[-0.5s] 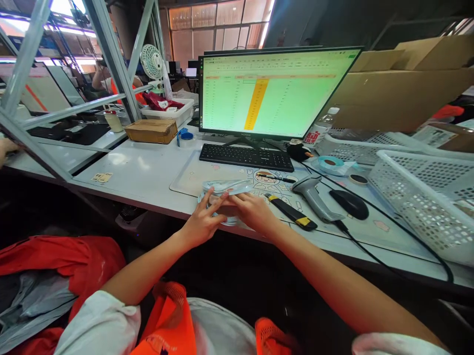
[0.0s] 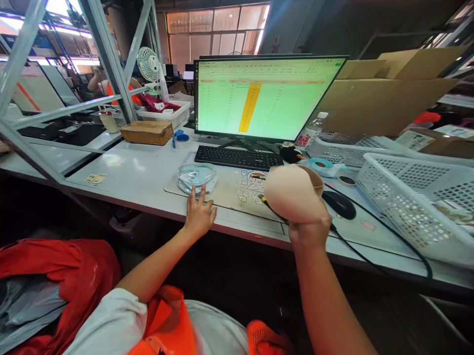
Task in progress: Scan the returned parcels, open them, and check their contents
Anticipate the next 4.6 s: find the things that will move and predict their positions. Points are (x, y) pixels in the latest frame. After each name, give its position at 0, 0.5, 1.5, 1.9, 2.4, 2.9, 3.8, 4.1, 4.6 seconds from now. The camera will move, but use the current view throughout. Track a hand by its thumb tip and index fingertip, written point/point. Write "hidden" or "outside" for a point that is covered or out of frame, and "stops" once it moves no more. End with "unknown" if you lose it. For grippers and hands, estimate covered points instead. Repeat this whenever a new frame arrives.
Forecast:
round clear zip pouch: (196, 177) (196, 177) (196, 177) (196, 176) (207, 185) (210, 187) (216, 188) (224, 200) (240, 280)
beige adhesive bra cups: (293, 192) (244, 218) (262, 243) (271, 200) (231, 173) (238, 179) (216, 187) (224, 200) (237, 282)
left hand: (214, 209)/(215, 203) (225, 209)/(227, 199) (254, 281)/(256, 228) (196, 191)/(190, 163) (206, 198)/(193, 174) (209, 199)/(196, 176) (205, 180)/(200, 180) (207, 193)/(205, 182) (224, 256)/(232, 212)

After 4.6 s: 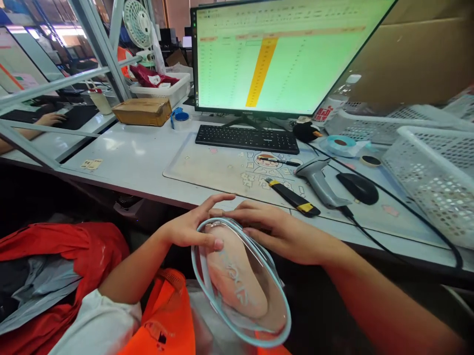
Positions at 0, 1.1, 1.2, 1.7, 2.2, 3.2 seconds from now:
round clear zip pouch: (241, 281) (234, 262) (236, 266) (243, 273) (240, 287) (228, 182)
beige adhesive bra cups: (238, 276) (231, 263) (232, 267) (236, 277) (234, 294) (227, 182)
left hand: (224, 248)/(235, 198) (211, 236)/(223, 217) (206, 236)/(219, 219) (208, 252)/(211, 234) (219, 277)/(214, 248) (214, 176)/(206, 180)
right hand: (240, 229)/(217, 218) (257, 235)/(262, 244) (264, 236)/(268, 246) (256, 234)/(257, 243) (265, 257)/(270, 272) (224, 229)/(219, 228)

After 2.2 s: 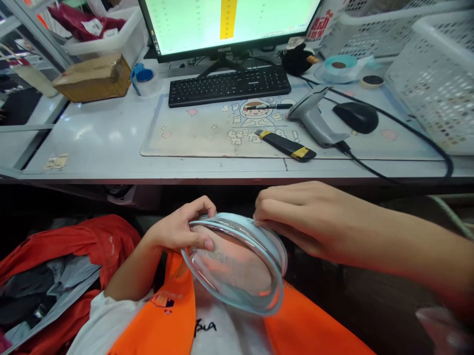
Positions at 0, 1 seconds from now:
round clear zip pouch: (235, 262) (210, 147)
beige adhesive bra cups: (233, 262) (210, 146)
left hand: (216, 248)/(209, 220) (192, 144)/(187, 150)
right hand: (261, 221)/(268, 233) (218, 198)/(212, 198)

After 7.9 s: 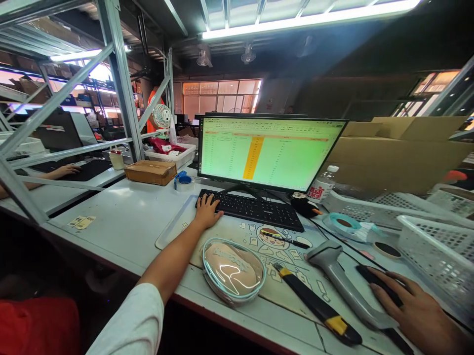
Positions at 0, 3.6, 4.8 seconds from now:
black computer mouse: (381, 284) (335, 306) (382, 290)
right hand: (370, 280)/(365, 271) (179, 279)/(181, 282) (359, 285)/(362, 276)

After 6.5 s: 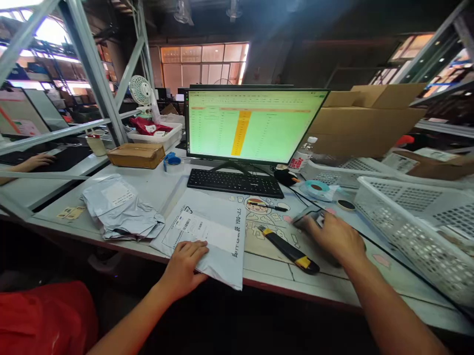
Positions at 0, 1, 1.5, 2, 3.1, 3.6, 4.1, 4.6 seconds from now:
white China Post mailer: (206, 235) (206, 201) (218, 258) (215, 254) (218, 245) (198, 244) (222, 292) (222, 276)
yellow padded envelope: hidden hidden hidden hidden hidden (199, 234) (225, 259) (226, 247)
grey barcode scanner: (315, 225) (318, 236) stops
black and yellow utility knife: (288, 249) (292, 250) (295, 236) (228, 254) (301, 264) stops
left hand: (201, 270)/(210, 252) (169, 214)/(173, 220) (203, 235)/(202, 219) (198, 228)/(201, 229) (206, 225)/(205, 230) (179, 192)/(179, 193) (222, 217)/(215, 214) (240, 259)/(236, 222)
right hand: (304, 215)/(316, 216) (263, 222)/(261, 211) (287, 239)/(284, 225) (228, 257)/(221, 244) (210, 254)/(202, 235) (200, 270)/(208, 275) (259, 290)/(249, 292) (254, 255)/(251, 235)

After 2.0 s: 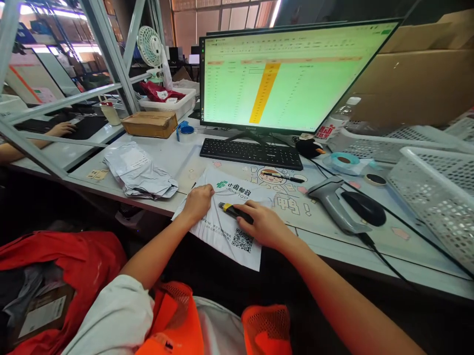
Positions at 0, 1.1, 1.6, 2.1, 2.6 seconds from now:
white China Post mailer: (226, 215) (229, 207) (210, 204) (230, 241) (231, 232)
yellow padded envelope: hidden hidden (212, 195) (235, 217) (237, 210)
black and yellow utility knife: (238, 213) (311, 225) stops
left hand: (211, 192)/(213, 193) (218, 190)/(217, 194) (193, 157)/(193, 159) (235, 179)/(228, 178) (249, 220)/(249, 189)
right hand: (238, 217)/(232, 206) (221, 214)/(214, 198) (211, 223)/(219, 228) (265, 241)/(256, 243) (264, 215)/(263, 199)

